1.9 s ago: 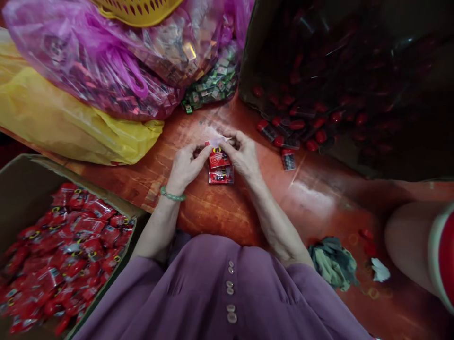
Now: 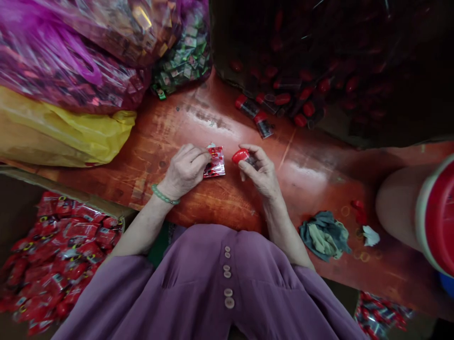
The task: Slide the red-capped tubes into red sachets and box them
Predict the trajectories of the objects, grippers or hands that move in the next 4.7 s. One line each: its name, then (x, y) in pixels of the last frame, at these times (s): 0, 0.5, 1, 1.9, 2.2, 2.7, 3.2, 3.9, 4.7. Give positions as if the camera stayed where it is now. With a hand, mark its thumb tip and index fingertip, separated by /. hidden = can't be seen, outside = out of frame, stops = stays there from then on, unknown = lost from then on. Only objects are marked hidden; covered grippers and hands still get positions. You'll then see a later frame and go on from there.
red-capped clear tube: (245, 159) (240, 170) (236, 187) (242, 207) (238, 209) (234, 205) (234, 207) (217, 198) (211, 179)
red printed sachet: (214, 160) (212, 165) (215, 197) (220, 189) (223, 196) (220, 198) (226, 201) (207, 183) (202, 168)
left hand: (207, 159)/(212, 161) (209, 171)/(208, 175) (218, 196)/(216, 200) (218, 193)/(219, 190) (218, 198)/(222, 197) (219, 204)/(224, 200) (228, 205)/(230, 201) (213, 193)/(218, 193) (213, 180)/(212, 175)
right hand: (237, 162)/(240, 149) (217, 179)/(229, 167) (213, 195)/(229, 180) (235, 199)/(235, 183) (228, 200)/(227, 191) (226, 196)/(224, 193) (225, 192)/(227, 194) (219, 201)/(218, 186) (217, 189)/(215, 178)

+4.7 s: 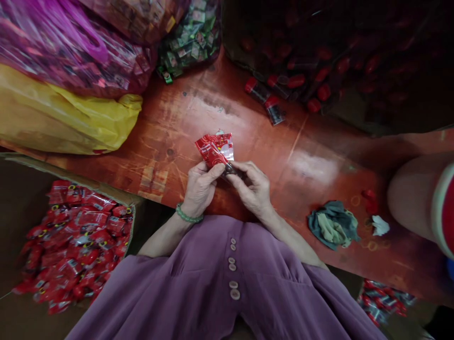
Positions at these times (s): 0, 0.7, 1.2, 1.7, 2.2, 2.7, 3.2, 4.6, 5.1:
red-capped clear tube: (223, 164) (225, 165) (220, 174) hidden hidden hidden hidden hidden hidden
red-capped clear tube: (274, 110) (274, 110) (274, 110) (274, 110) (274, 110) (274, 110) (271, 116) (258, 191) (249, 209)
red printed sachet: (212, 154) (217, 156) (215, 170) hidden hidden hidden hidden hidden hidden
red printed sachet: (222, 144) (222, 144) (222, 144) (222, 144) (216, 144) (227, 136) (227, 140) (249, 187) (250, 200)
left hand: (226, 165)/(223, 162) (226, 163)/(229, 167) (229, 176)/(234, 175) unknown
right hand: (228, 176)/(226, 165) (229, 178)/(232, 162) (225, 185)/(227, 170) (223, 173)/(222, 164) (230, 159)/(224, 157) (239, 153)/(239, 149) (264, 118)/(274, 107) (258, 194)/(247, 183) (245, 214)/(237, 196)

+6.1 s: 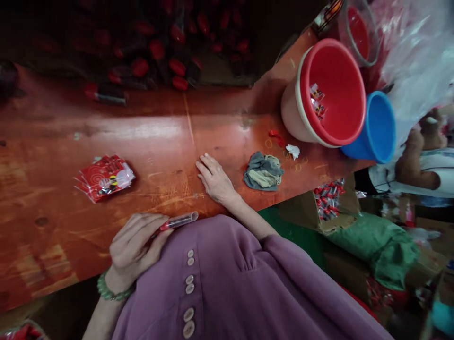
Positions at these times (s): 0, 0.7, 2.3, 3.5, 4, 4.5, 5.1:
red-capped clear tube: (179, 221) (177, 208) (146, 217) (11, 207) outside hidden hidden
red printed sachet: (162, 227) (161, 215) (99, 234) outside outside hidden hidden
left hand: (169, 230)/(170, 225) (168, 216)/(168, 212) (110, 240)/(123, 224) outside outside (52, 263)/outside (95, 189)/(110, 179)
right hand: (199, 176)/(193, 166) (210, 169)/(201, 161) (141, 230)/(138, 212) (15, 227)/outside (85, 285)/(76, 257) (154, 176)/(153, 178) (135, 96)/(124, 89)

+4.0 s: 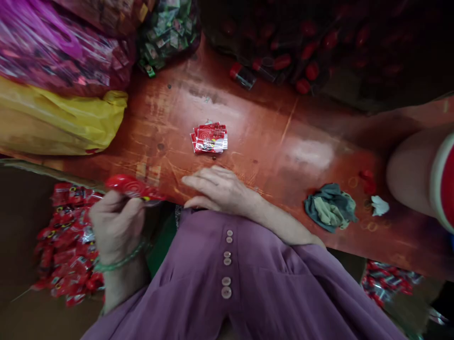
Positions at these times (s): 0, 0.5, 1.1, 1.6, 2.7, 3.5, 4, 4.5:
red-capped clear tube: (243, 76) (243, 76) (243, 76) (231, 68) (247, 175) (240, 172) (217, 169) (223, 167)
red printed sachet: (211, 139) (211, 139) (211, 135) (213, 135) (224, 166) (226, 171) (199, 160) (200, 158)
left hand: (143, 196)/(139, 196) (164, 175)/(148, 152) (204, 142)/(216, 140) (213, 138)/(215, 142) (227, 173)/(232, 171) (228, 178)/(235, 166) (213, 163)/(217, 165) (212, 162)/(214, 160)
right hand: (187, 203)/(187, 181) (246, 154)/(242, 155) (264, 84)/(258, 75) (225, 77)/(233, 70) (249, 178)/(232, 162) (235, 175)/(228, 162) (217, 183)/(215, 155) (221, 176)/(219, 163)

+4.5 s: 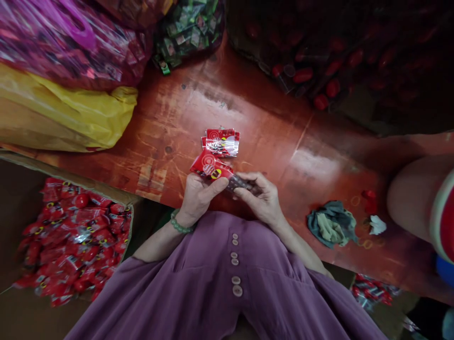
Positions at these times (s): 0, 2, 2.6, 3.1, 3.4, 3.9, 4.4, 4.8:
red-capped clear tube: hidden hidden hidden hidden hidden hidden (287, 85) (276, 154)
red printed sachet: (221, 143) (221, 143) (223, 136) (224, 139) (223, 140) (223, 139) (225, 139) (236, 150)
left hand: (227, 176)/(228, 172) (107, 229)/(85, 207) (219, 152)/(231, 143) (225, 147)/(224, 149) (220, 146)/(223, 142) (221, 143)/(223, 149) (231, 143)/(230, 144) (242, 161)/(238, 158)
right hand: (234, 190)/(233, 176) (232, 159)/(226, 152) (229, 155)/(225, 153) (273, 66)/(287, 57) (280, 58)/(288, 40) (285, 31)/(284, 35) (294, 89)/(283, 77) (285, 159)/(275, 131)

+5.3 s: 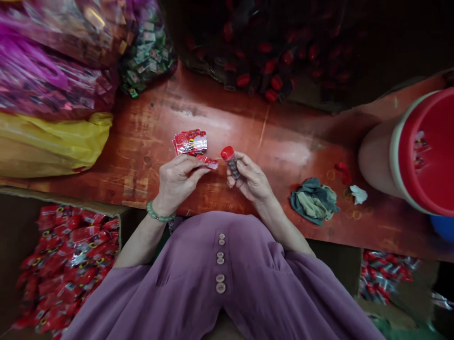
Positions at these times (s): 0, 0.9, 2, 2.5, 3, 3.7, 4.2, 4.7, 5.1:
red-capped clear tube: (231, 162) (226, 147) (227, 174) (233, 180) (230, 178) (215, 170) (212, 166) (206, 164) (206, 160)
red printed sachet: (206, 162) (202, 154) (206, 162) (211, 168) (216, 174) (193, 159) (189, 154) (179, 153) (180, 146)
left hand: (210, 167)/(209, 165) (205, 161)/(204, 159) (213, 172)/(214, 170) (218, 179)/(218, 175) (218, 181)/(225, 175) (201, 169)/(210, 169) (203, 161)/(206, 163) (202, 160)/(206, 155) (198, 149)/(199, 147)
right hand: (237, 162)/(230, 155) (229, 157)/(226, 137) (224, 175)/(216, 165) (229, 178)/(219, 170) (225, 175)/(220, 171) (210, 175)/(207, 159) (206, 174)/(204, 157) (200, 171)/(206, 163) (206, 169)/(202, 159)

